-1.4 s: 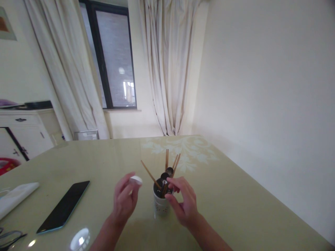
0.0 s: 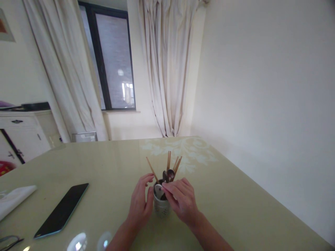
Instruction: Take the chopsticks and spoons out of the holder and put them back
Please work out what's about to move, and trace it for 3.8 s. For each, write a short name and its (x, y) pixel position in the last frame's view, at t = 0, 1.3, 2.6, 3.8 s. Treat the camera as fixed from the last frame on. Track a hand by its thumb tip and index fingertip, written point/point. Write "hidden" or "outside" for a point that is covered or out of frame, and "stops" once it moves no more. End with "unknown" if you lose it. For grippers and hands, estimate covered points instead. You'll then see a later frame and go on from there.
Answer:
gray mug holder: (162, 204) (166, 205) (165, 201) (170, 184)
white ceramic spoon: (159, 191) (159, 195) (163, 199) (166, 179)
large metal spoon: (165, 178) (162, 182) (163, 183) (171, 170)
slender metal spoon: (170, 176) (174, 179) (172, 178) (174, 162)
bunch of wooden chopsticks: (172, 167) (167, 177) (164, 173) (168, 159)
left hand: (150, 188)/(153, 178) (159, 195)/(161, 176) (162, 193)/(162, 185) (165, 200)/(163, 182)
right hand: (165, 189)/(161, 187) (167, 177)/(168, 178) (169, 182)/(172, 184) (167, 190)/(174, 170)

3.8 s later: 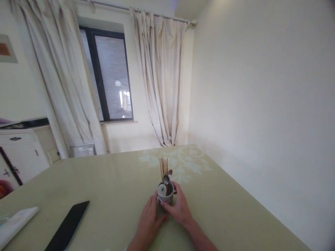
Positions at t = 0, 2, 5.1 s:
gray mug holder: (166, 197) (193, 183) (156, 208)
white ceramic spoon: (162, 192) (191, 176) (154, 203)
large metal spoon: (166, 183) (196, 172) (153, 192)
slender metal spoon: (170, 175) (200, 168) (158, 186)
bunch of wooden chopsticks: (164, 172) (196, 163) (152, 180)
left hand: (163, 213)/(160, 195) (165, 220)/(170, 210) (154, 167)/(156, 171)
right hand: (164, 202)/(170, 182) (148, 219)/(145, 217) (152, 222)/(153, 198)

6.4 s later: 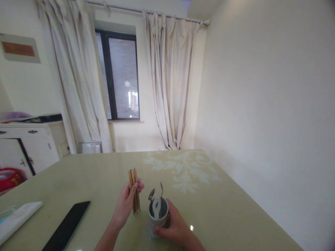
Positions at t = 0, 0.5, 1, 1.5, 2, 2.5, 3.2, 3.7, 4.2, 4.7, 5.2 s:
gray mug holder: (158, 219) (158, 216) (158, 214) (158, 213) (158, 213) (158, 219) (154, 227) stops
white ceramic spoon: (157, 208) (157, 206) (156, 204) (156, 203) (156, 204) (156, 209) (156, 217) stops
large metal spoon: (151, 199) (152, 197) (153, 197) (153, 196) (152, 197) (152, 198) (153, 199) (153, 209) (150, 227) stops
slender metal spoon: (162, 194) (162, 192) (162, 192) (162, 191) (162, 191) (163, 194) (165, 196) (167, 199) (157, 191) (150, 196) (137, 197)
bunch of wooden chopsticks: (135, 192) (133, 194) (136, 195) (135, 199) (137, 193) (141, 195) (146, 201) (140, 207) stops
left hand: (139, 182)/(140, 181) (142, 187)/(141, 192) (137, 196)/(136, 194) (131, 193)/(132, 190) (138, 208)/(139, 194) (144, 203)/(147, 195) (143, 213)/(148, 202) (149, 223)/(152, 210) unknown
right hand: (155, 235)/(156, 202) (154, 233)/(156, 202) (154, 233)/(156, 201) (154, 232)/(157, 200) (154, 234)/(156, 201) (152, 236)/(156, 204) (169, 207)/(164, 192) (174, 178)/(171, 182) (171, 176)/(170, 178) (161, 182)/(161, 183) (140, 249)/(147, 223)

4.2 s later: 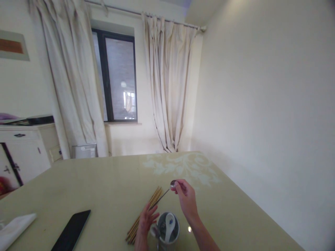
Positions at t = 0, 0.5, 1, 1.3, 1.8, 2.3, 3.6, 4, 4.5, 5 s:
white ceramic spoon: (170, 227) (170, 227) (170, 227) (170, 227) (170, 227) (170, 227) (170, 229) (170, 227) (176, 210) (167, 199)
large metal spoon: (158, 236) (158, 236) (158, 236) (159, 228) (171, 211) (167, 197) (137, 203) (141, 200) (149, 192) (145, 199)
slender metal spoon: (162, 197) (155, 202) (139, 203) (139, 204) (141, 205) (141, 205) (141, 205) (146, 200) (152, 192) (149, 196)
bunch of wooden chopsticks: (145, 214) (145, 214) (145, 214) (145, 214) (145, 214) (145, 214) (145, 214) (148, 208) (152, 202) (151, 203)
right hand: (176, 181)/(174, 183) (166, 187)/(164, 187) outside/(153, 230) (158, 227)/(157, 227) (177, 193)/(172, 198) (177, 186)/(174, 189) (172, 217)/(170, 213) (173, 216)/(172, 215) (179, 198)/(183, 202) (169, 194)/(172, 198)

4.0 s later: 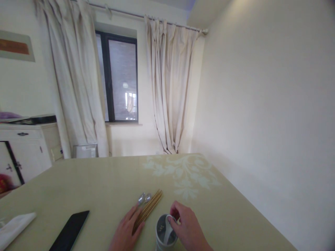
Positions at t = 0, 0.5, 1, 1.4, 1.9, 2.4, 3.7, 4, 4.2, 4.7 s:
gray mug holder: (166, 235) (166, 235) (166, 235) (166, 235) (166, 235) (166, 235) (166, 235) (166, 235) (168, 244) (166, 227)
white ceramic spoon: (168, 230) (174, 214) (166, 202) (135, 195) (132, 196) (138, 200) (141, 198) stops
large metal spoon: (140, 202) (148, 194) (145, 201) stops
slender metal spoon: (145, 202) (151, 194) (149, 198) stops
bunch of wooden chopsticks: (147, 210) (151, 204) stops
left hand: (143, 222)/(143, 209) (148, 208)/(150, 197) (160, 204)/(164, 200) (133, 196)/(135, 196) (129, 202)/(131, 198) (132, 205)/(136, 201) (128, 207)/(130, 210) (133, 207)/(134, 211) (130, 203)/(130, 215) (128, 201)/(125, 216)
right hand: (171, 219)/(171, 219) (178, 201)/(182, 206) (168, 197)/(171, 201) (175, 206)/(172, 213) (175, 209)/(174, 220) (176, 211)/(175, 222) (180, 210)/(179, 222) (183, 219)/(176, 219) (168, 242)/(172, 210) (160, 223)/(168, 201)

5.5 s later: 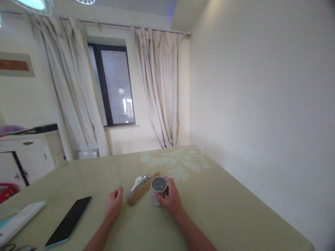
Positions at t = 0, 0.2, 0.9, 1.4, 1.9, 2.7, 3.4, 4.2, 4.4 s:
gray mug holder: (159, 191) (160, 189) (170, 183) (168, 186) (166, 187) (163, 191) stops
single wooden chopstick: hidden hidden hidden hidden hidden hidden (147, 175) (183, 173) (175, 176)
left hand: (122, 186)/(118, 198) (122, 188)/(118, 200) (147, 197)/(151, 188) (142, 194)/(145, 188) (140, 195)/(144, 190) (142, 196)/(146, 196) (141, 187)/(143, 187) (159, 198)/(151, 181) (162, 200)/(153, 181)
right hand: (157, 194)/(162, 177) (158, 193)/(165, 176) (167, 182)/(174, 174) (164, 185)/(171, 175) (163, 186)/(170, 176) (160, 192)/(166, 178) (161, 190)/(167, 176) (185, 172)/(182, 176) (176, 173)/(175, 178)

